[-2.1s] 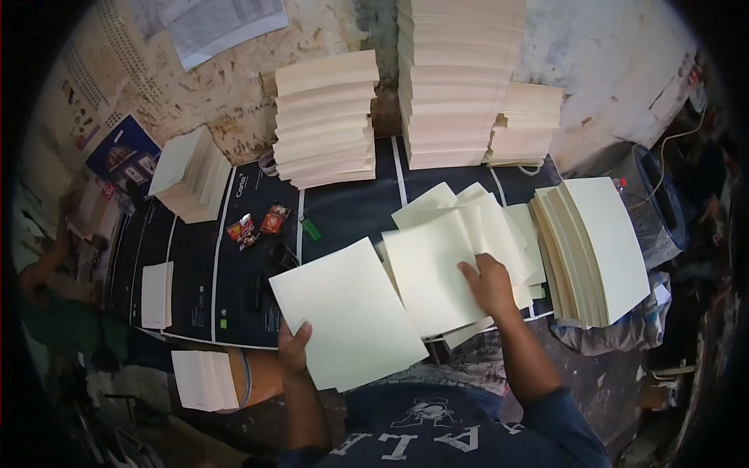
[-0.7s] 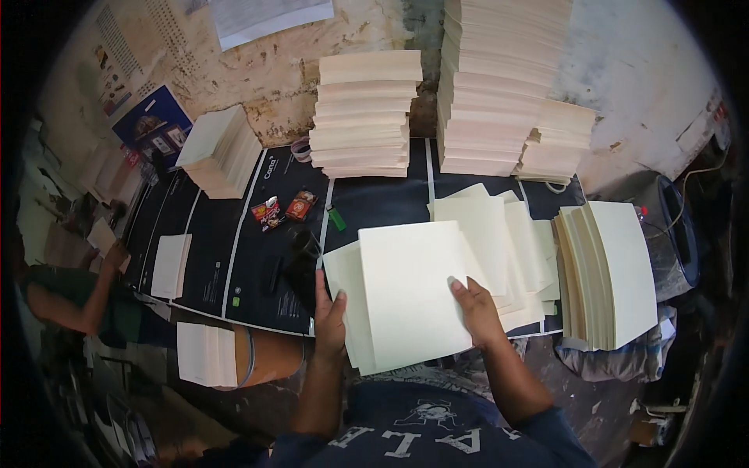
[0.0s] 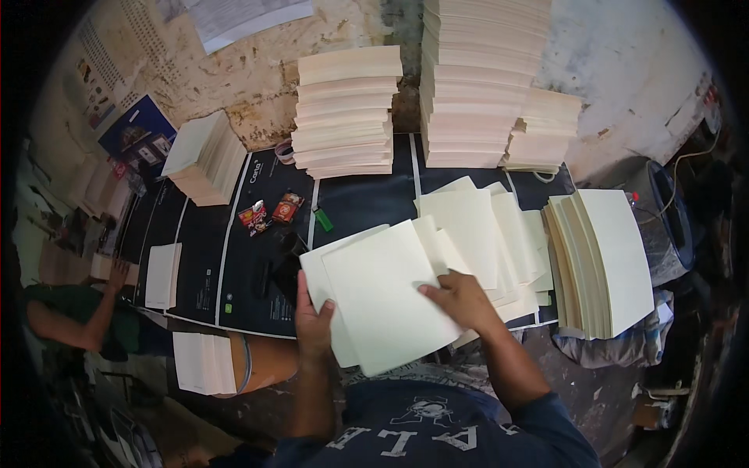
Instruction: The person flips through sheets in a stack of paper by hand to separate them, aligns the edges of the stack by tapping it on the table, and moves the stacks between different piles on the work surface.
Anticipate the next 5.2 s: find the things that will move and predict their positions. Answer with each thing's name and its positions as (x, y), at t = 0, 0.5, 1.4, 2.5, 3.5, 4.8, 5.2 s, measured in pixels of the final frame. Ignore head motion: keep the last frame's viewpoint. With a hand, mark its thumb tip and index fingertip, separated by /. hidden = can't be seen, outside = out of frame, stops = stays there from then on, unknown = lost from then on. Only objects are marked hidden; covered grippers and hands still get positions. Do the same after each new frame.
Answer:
stack of folded cream paper sheets: (384, 297) (379, 295) (390, 288) (417, 287) (435, 286) (423, 287) (434, 289)
left hand: (334, 299)/(304, 270) (339, 298)/(353, 295) (338, 302)/(342, 301) (393, 291)/(369, 250) (406, 274)/(417, 275) (380, 283)/(363, 249) (397, 280)/(413, 271)
right hand: (424, 289)/(434, 289) (423, 281)/(429, 288) (449, 277)/(463, 273) (459, 284)/(453, 282) (464, 273)/(455, 280) (467, 276)/(462, 273) (465, 276)/(457, 283)

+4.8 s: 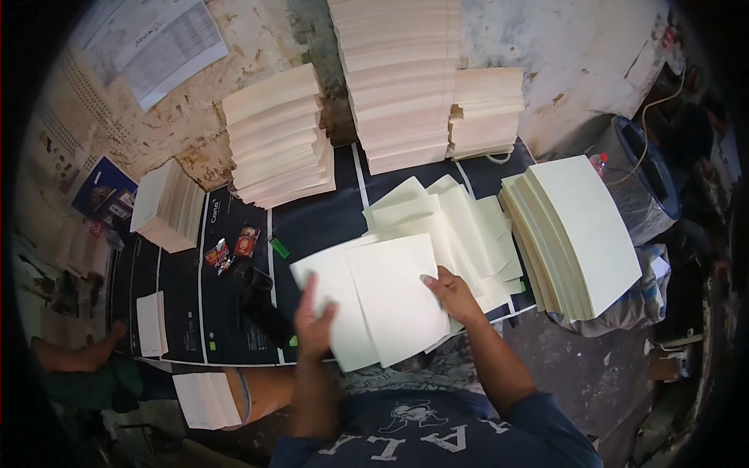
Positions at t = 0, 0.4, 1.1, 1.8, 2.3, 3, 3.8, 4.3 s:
stack of folded cream paper sheets: (380, 300) (392, 300) (387, 302) (382, 301) (383, 302) (363, 302) (379, 304) (393, 304)
left hand: (334, 303)/(313, 273) (349, 298)/(367, 285) (351, 302)/(357, 295) (342, 303)/(313, 270) (360, 305)/(334, 266) (313, 308)/(287, 275) (324, 308)/(321, 290) (368, 299)/(373, 296)
right hand: (425, 280)/(423, 276) (422, 280)/(418, 287) (422, 286)/(416, 281) (421, 287)/(418, 276) (419, 293)/(418, 294) (421, 288)/(417, 283) stops

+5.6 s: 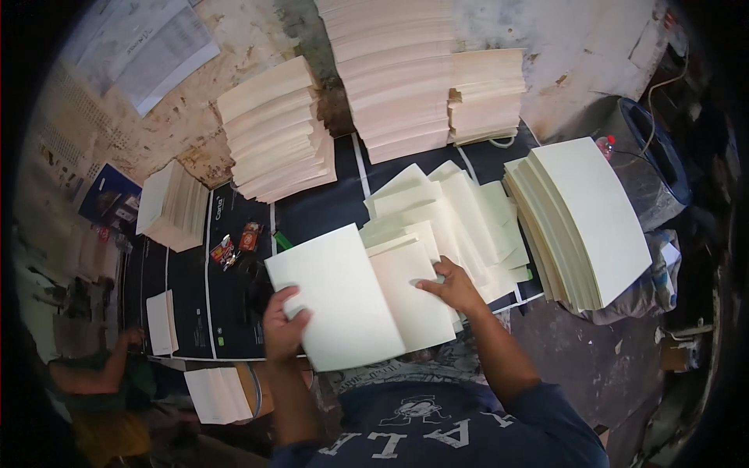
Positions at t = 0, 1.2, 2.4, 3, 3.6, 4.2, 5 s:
stack of folded cream paper sheets: (349, 297) (391, 271) (406, 250) (398, 239) (406, 233) (411, 218) (405, 260)
left hand: (306, 313)/(296, 290) (381, 304)/(364, 282) (392, 304)/(368, 257) (397, 278)/(383, 261) (406, 275)/(385, 254) (405, 256)/(396, 246) (390, 299)/(371, 271)
right hand: (419, 289)/(422, 262) (424, 257)/(437, 233) (434, 179)/(403, 197) (415, 192)/(407, 192) (361, 366)/(331, 293) (382, 258)/(370, 169) (383, 185)/(359, 215)

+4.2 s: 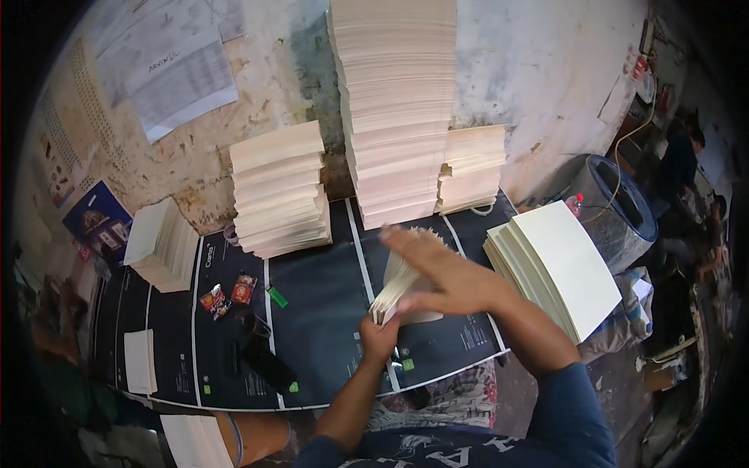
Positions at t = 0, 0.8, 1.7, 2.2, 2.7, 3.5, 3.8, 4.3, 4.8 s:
stack of folded cream paper sheets: (404, 281) (400, 318) (374, 333) (369, 349) (371, 339) (383, 329) (387, 341) (372, 345) (368, 343)
left hand: (398, 315)/(389, 306) (385, 354)/(365, 329) (360, 350)/(357, 344) (353, 355)/(349, 351) (359, 352)/(342, 339) (381, 361)/(360, 331) (378, 361)/(364, 346) (366, 349)/(359, 347) (365, 350)/(360, 347)
right hand: (401, 314)/(387, 237) (382, 249)/(357, 277) (400, 292)/(405, 276) (369, 324)/(369, 296) (392, 328)/(410, 299) (408, 363)/(414, 301) (405, 359)/(412, 309) (361, 314)/(371, 280) (372, 359)/(380, 325)

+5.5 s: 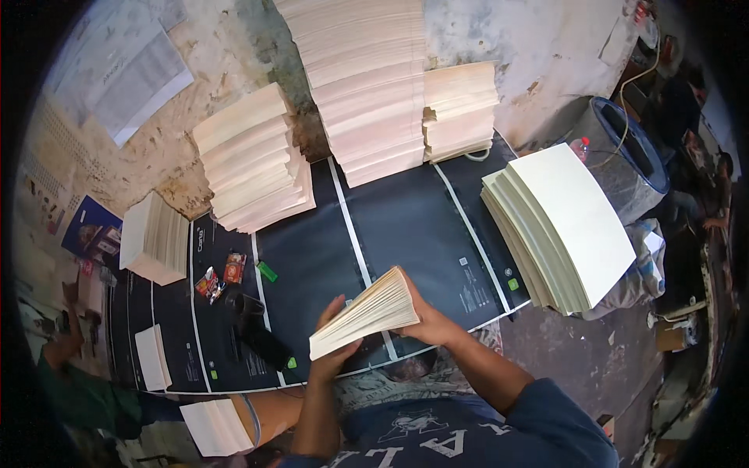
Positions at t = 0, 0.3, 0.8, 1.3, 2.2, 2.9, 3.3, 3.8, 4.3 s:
stack of folded cream paper sheets: (369, 314) (368, 319) (391, 309) (404, 301) (383, 298) (392, 299) (398, 341) (515, 224) (474, 86)
left hand: (361, 342)/(337, 305) (363, 335)/(348, 316) (338, 351)/(294, 294) (382, 323)/(363, 302) (348, 325)/(340, 310) (354, 318)/(344, 299) (384, 338)/(382, 316) (351, 284)/(339, 269) (360, 326)/(359, 316)
right hand: (395, 335)/(398, 272) (395, 328)/(393, 278) (397, 320)/(386, 298) (440, 312)/(434, 278) (428, 308)/(445, 267) (440, 315)/(440, 287) (426, 365)/(424, 313) (545, 230)/(542, 206) (484, 70)/(491, 79)

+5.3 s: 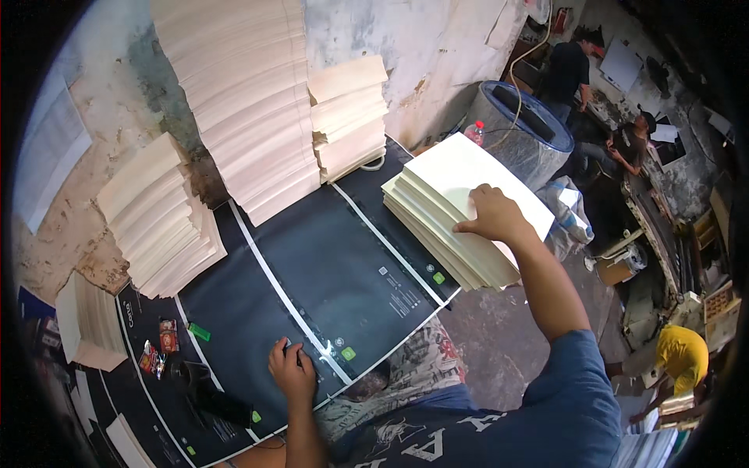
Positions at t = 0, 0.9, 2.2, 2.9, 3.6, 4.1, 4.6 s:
stack of large flat cream paper sheets: (477, 187) (480, 192) (491, 186) (352, 189) (335, 327) (335, 350) (321, 330)
left hand: (301, 355)/(298, 348) (300, 354)/(296, 348) (302, 354)/(298, 347) (281, 323)/(264, 291) (269, 347)/(270, 344) (272, 390)/(244, 364) (273, 372)/(255, 355)
right hand: (459, 228)/(476, 201) (464, 233)/(478, 199) (424, 158)/(425, 140) (511, 144)/(498, 121) (402, 316)/(395, 312) (398, 312)/(395, 259) (387, 294)/(382, 265)

